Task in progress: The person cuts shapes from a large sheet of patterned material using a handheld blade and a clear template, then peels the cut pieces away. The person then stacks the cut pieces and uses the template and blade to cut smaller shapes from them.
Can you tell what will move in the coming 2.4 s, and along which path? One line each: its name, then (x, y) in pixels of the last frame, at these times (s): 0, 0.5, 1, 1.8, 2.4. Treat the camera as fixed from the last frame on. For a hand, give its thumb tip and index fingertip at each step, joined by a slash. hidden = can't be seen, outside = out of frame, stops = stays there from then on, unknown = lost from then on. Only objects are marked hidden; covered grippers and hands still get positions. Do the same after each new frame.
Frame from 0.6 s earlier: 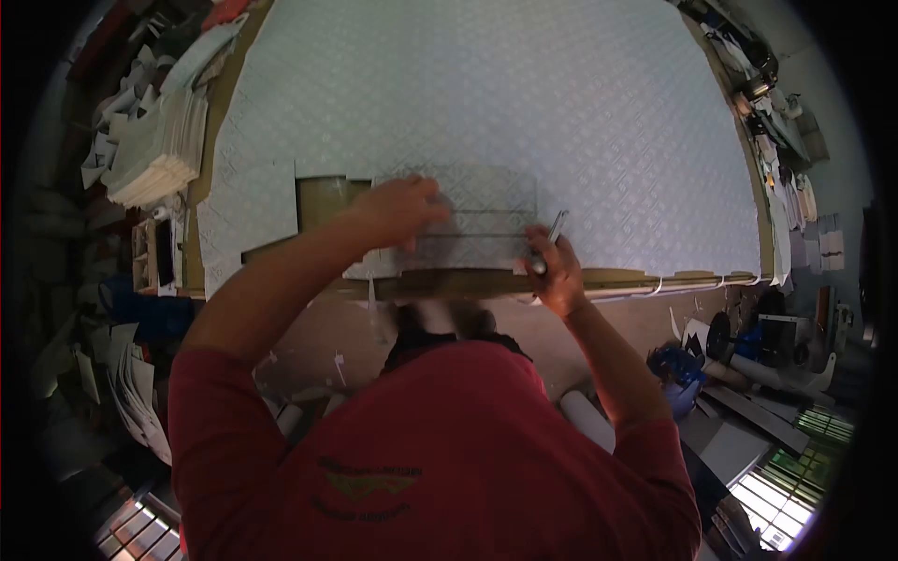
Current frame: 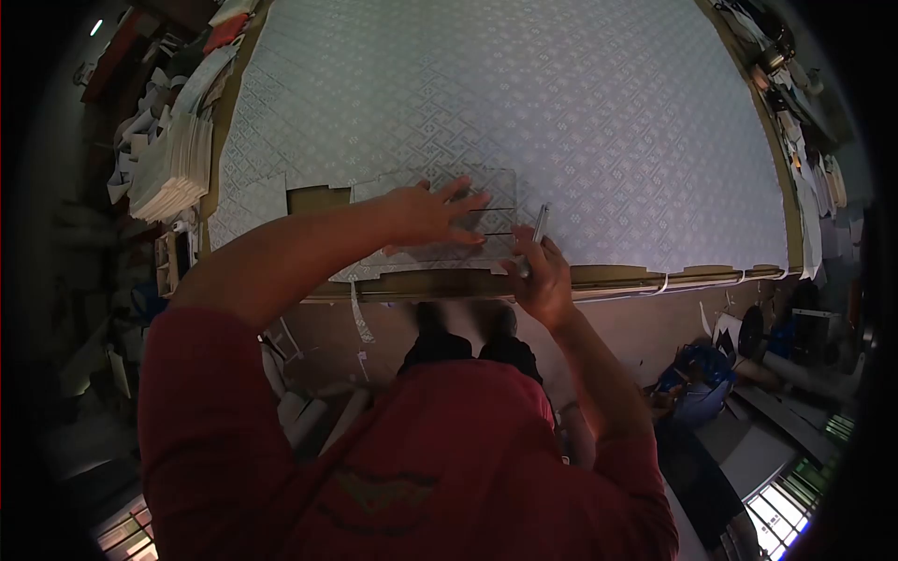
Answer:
handheld cutting blade: (536, 236) (546, 271) (544, 251) (521, 261) (455, 295)
right hand: (508, 267)/(513, 240) (539, 272)/(538, 262) (540, 261)/(537, 253) (512, 265)/(511, 260) (447, 295)/(444, 282)

